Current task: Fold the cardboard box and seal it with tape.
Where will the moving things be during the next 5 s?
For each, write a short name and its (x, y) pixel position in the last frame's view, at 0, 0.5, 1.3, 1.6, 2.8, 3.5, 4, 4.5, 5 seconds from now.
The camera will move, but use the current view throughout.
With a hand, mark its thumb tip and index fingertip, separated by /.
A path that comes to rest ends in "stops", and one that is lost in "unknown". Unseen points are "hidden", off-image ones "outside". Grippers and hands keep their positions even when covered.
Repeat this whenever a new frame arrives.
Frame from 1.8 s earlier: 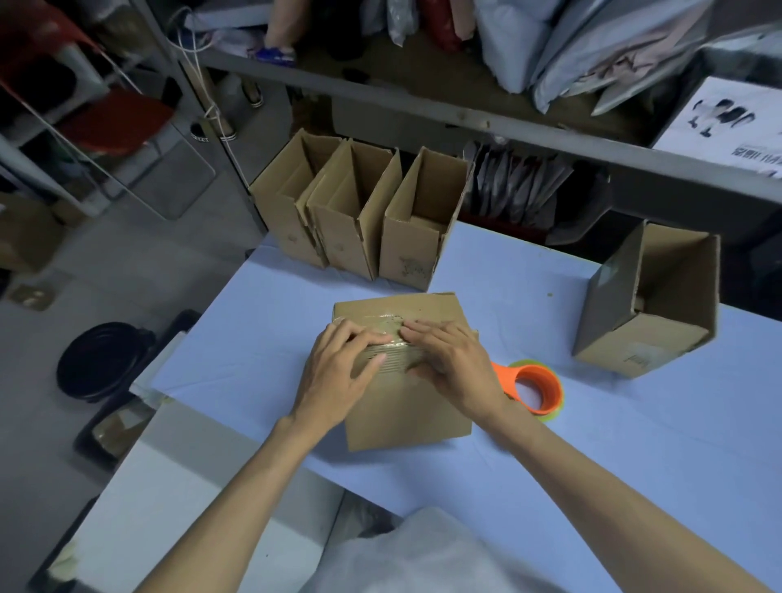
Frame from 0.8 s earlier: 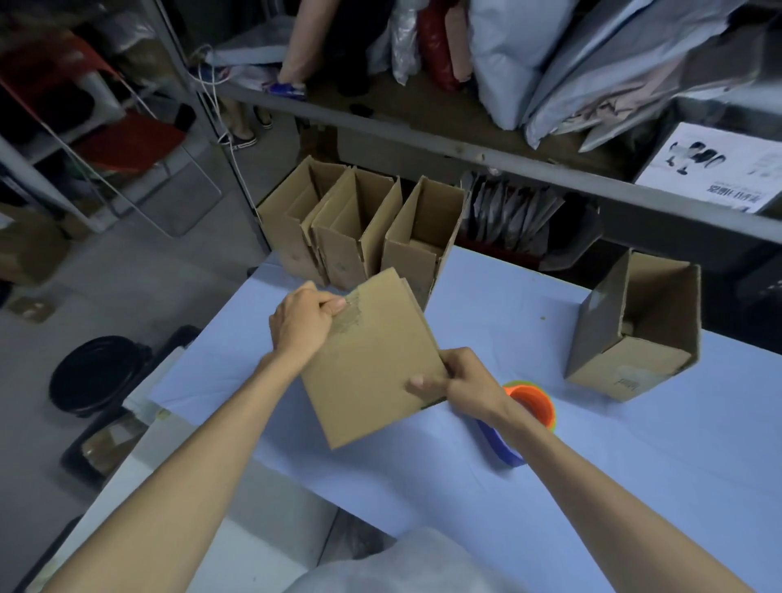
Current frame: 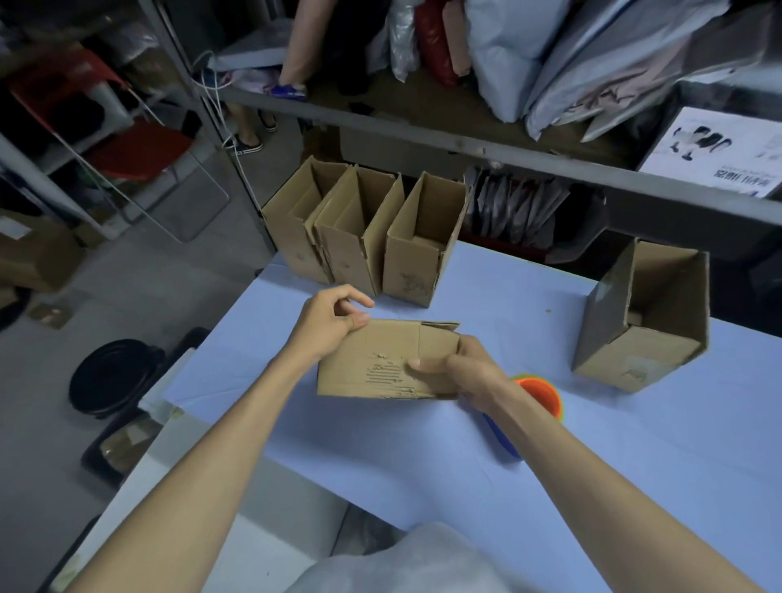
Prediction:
brown cardboard box: (386, 361) (368, 389) (362, 399) (363, 380) (377, 384) stops
orange and blue tape dispenser: (533, 403) (533, 403) (533, 403) (533, 403) (532, 383) (531, 432) (534, 427) (534, 416) (554, 412)
left hand: (367, 317)/(371, 307) (396, 335)/(396, 300) (424, 375)/(429, 367) (429, 369)/(421, 321) (433, 363)/(436, 324) (468, 386)/(471, 389) (447, 380)/(446, 392) (438, 370)/(433, 380) (406, 365)/(404, 376)
right hand: (409, 360)/(412, 346) (421, 361)/(414, 366) (425, 399)/(427, 415) (428, 405)/(429, 419) (518, 416)/(530, 409) (515, 441)/(509, 391) (489, 432)/(505, 394) (499, 429)/(512, 397) (536, 438)/(545, 409)

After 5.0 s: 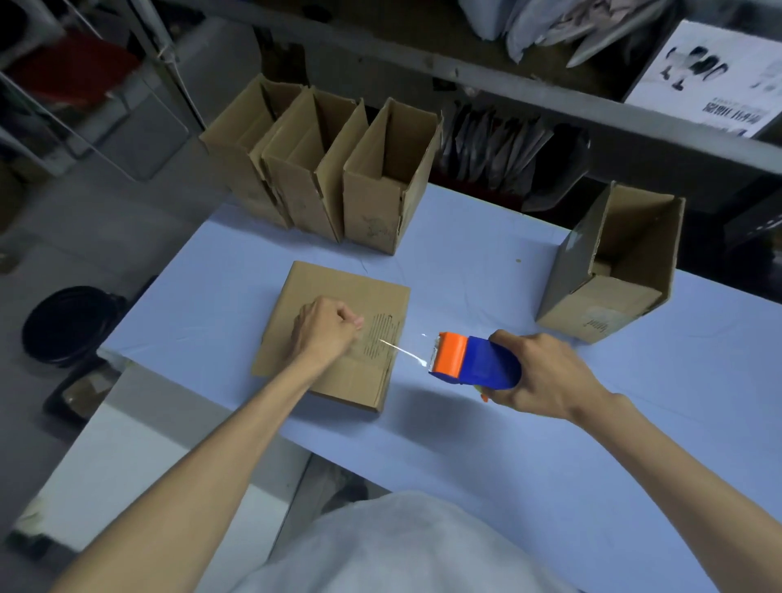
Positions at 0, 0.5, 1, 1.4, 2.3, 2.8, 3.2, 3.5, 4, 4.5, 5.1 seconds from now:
brown cardboard box: (332, 334) (332, 334) (331, 334) (331, 332) (326, 326) (323, 323) (319, 326) stops
orange and blue tape dispenser: (474, 362) (474, 345) (467, 337) (460, 340) (472, 321) (549, 330) (460, 325) (457, 327) (433, 319) (434, 345) (456, 355)
left hand: (358, 314)/(354, 325) (379, 310)/(371, 320) (371, 314)/(359, 309) (378, 323)/(377, 303) (383, 338)/(392, 322) (374, 334)/(382, 314) (393, 332)/(387, 332) (410, 292)/(429, 307) (395, 298)/(403, 304) (348, 311)/(345, 316) (355, 329)/(343, 331)
right hand: (485, 388)/(497, 359) (486, 367)/(494, 338) (485, 356)/(489, 330) (478, 358)/(482, 332) (408, 308)/(403, 310) (497, 329)/(483, 338) (451, 342)/(473, 312) (444, 353)/(465, 308) (429, 360)/(447, 309) (450, 381)/(455, 344) (450, 368)/(473, 356)

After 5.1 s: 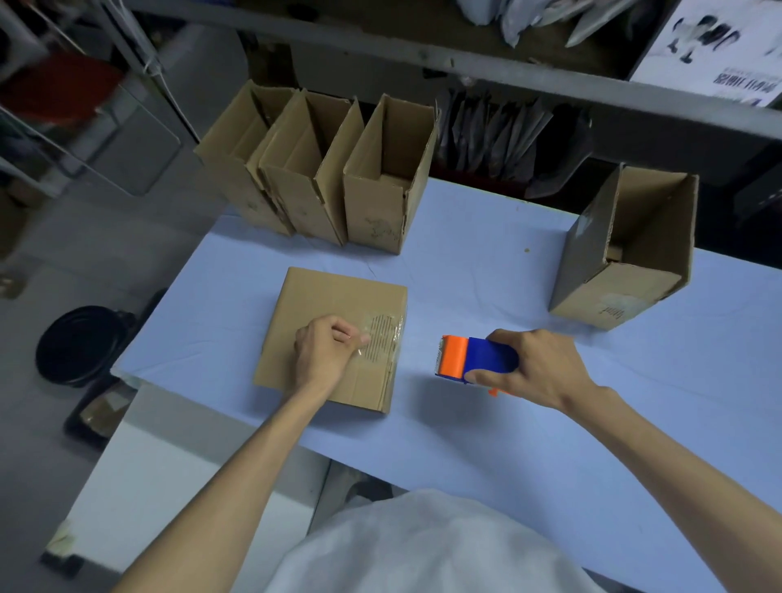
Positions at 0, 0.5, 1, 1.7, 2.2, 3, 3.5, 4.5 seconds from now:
brown cardboard box: (331, 339) (332, 340) (336, 340) (326, 341) (331, 333) (334, 333) (359, 327) (364, 326)
orange and blue tape dispenser: (477, 359) (466, 362) (433, 355) (547, 343) (488, 325) (505, 347) stops
left hand: (368, 335)/(356, 339) (367, 338)/(336, 313) (398, 362)/(403, 346) (389, 360)/(391, 345) (395, 340)/(366, 298) (397, 287)/(374, 268) (356, 310)/(302, 304) (338, 275)/(295, 265)
right hand: (469, 369)/(491, 354) (461, 373)/(487, 358) (428, 353)/(441, 338) (491, 343)/(485, 351) (494, 343)/(493, 308) (398, 366)/(398, 401) (356, 295)/(398, 295) (391, 265)/(429, 230)

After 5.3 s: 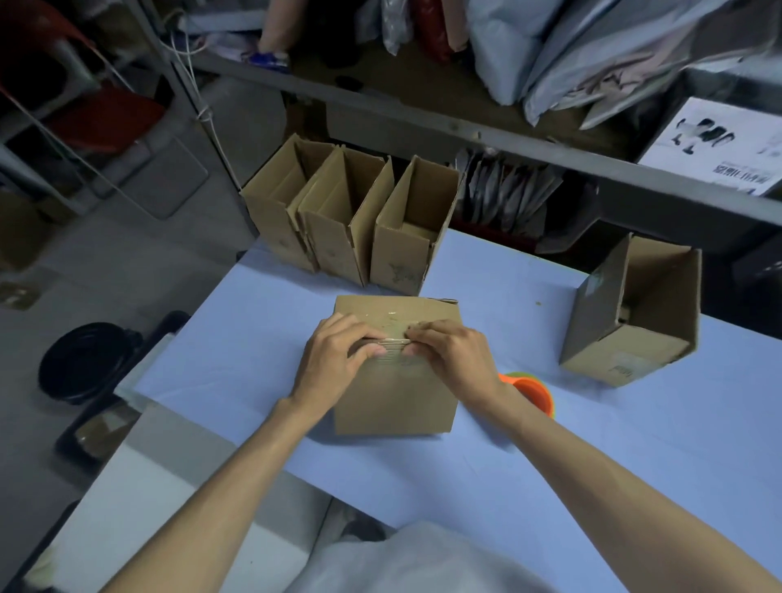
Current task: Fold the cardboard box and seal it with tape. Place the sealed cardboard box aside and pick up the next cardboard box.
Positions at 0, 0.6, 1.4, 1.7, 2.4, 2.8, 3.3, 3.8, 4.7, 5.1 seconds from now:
brown cardboard box: (395, 367) (393, 365) (391, 372) (396, 348) (526, 285) (525, 262) (522, 270) (533, 267) stops
brown cardboard box: (414, 226) (414, 226) (414, 226) (414, 226) (414, 226) (414, 226) (414, 226) (417, 225) (375, 300) (360, 387)
left hand: (385, 345)/(379, 339) (385, 366)/(374, 308) (377, 354)/(373, 329) (348, 312)/(358, 290) (527, 285)/(506, 254) (508, 246)/(505, 222) (503, 253)/(507, 235) (466, 231)/(452, 201) (368, 240)/(356, 197) (355, 315)/(368, 314)
right hand: (405, 339)/(409, 336) (406, 374)/(402, 313) (401, 350)/(404, 322) (475, 317)/(477, 301) (582, 296)/(581, 294) (576, 265)/(591, 218) (561, 271)/(583, 229) (566, 242)/(588, 208) (400, 265)/(418, 278) (413, 366)/(410, 362)

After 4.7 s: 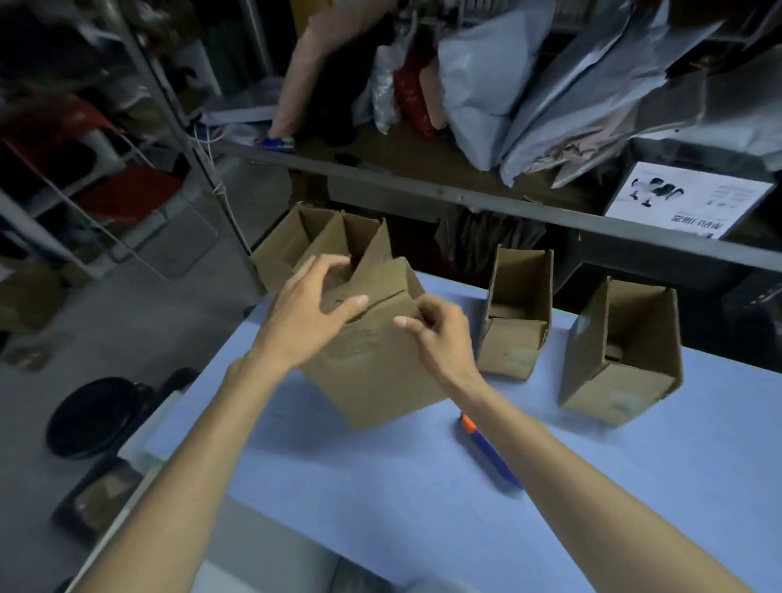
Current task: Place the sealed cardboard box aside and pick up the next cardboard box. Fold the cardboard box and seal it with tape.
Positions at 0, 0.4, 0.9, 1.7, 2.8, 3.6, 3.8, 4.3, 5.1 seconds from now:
orange and blue tape dispenser: (486, 447) (486, 447) (486, 447) (486, 447) (496, 419) (483, 426) (476, 425) (498, 448) (478, 429)
brown cardboard box: (373, 348) (363, 434) (364, 442) (357, 426) stops
left hand: (364, 296)/(352, 259) (356, 363)/(367, 362) (403, 390)/(420, 382) (409, 389)/(416, 389) (454, 398)/(468, 375) (443, 397)/(445, 403) (431, 399)/(437, 406) (401, 393)/(408, 398) (401, 407)/(402, 403)
right hand: (394, 316)/(410, 327) (413, 411)/(410, 408) (401, 385)/(412, 401) (411, 403)/(418, 418) (492, 449)/(509, 442) (475, 458)/(495, 424) (477, 466)/(494, 425) (500, 479)/(508, 443) (472, 423)/(484, 416)

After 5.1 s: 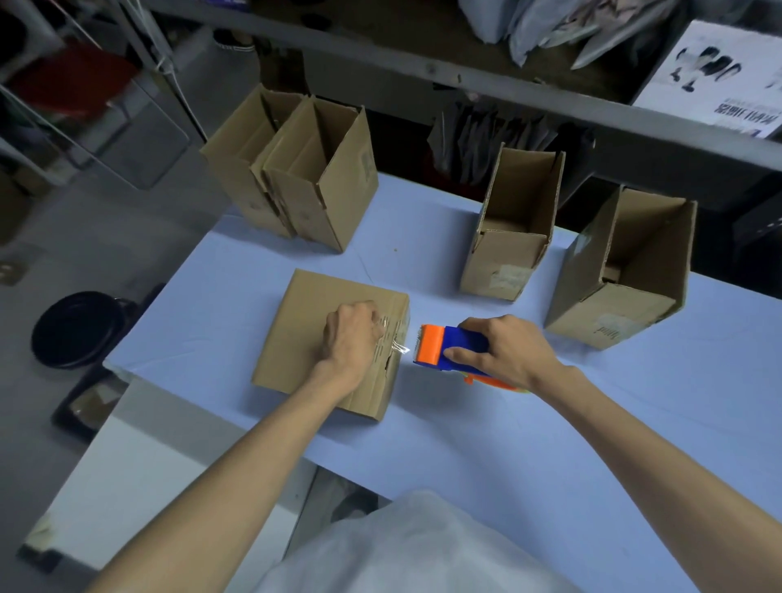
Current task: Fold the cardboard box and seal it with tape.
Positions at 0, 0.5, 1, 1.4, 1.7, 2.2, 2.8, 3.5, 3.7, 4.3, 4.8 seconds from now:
orange and blue tape dispenser: (455, 350) (444, 347) (454, 348) (531, 362) (485, 310) (467, 337) (447, 348) (469, 373) (467, 371) (447, 373) (463, 362)
left hand: (375, 325)/(376, 321) (384, 325)/(355, 303) (388, 338)/(391, 309) (384, 339)/(386, 307) (399, 336)/(389, 301) (417, 297)/(426, 303) (407, 323)/(413, 328) (354, 333)/(346, 340) (366, 343)/(351, 347) (373, 345)/(351, 321) (390, 355)/(385, 330)
right hand: (448, 344)/(463, 336) (437, 343)/(459, 339) (421, 332)/(425, 317) (467, 345)/(460, 351) (479, 305)/(496, 300) (464, 338)/(476, 310) (442, 393)/(452, 340) (463, 389)/(488, 369) (465, 359)/(486, 363) (441, 362)/(466, 361) (401, 335)/(390, 327)

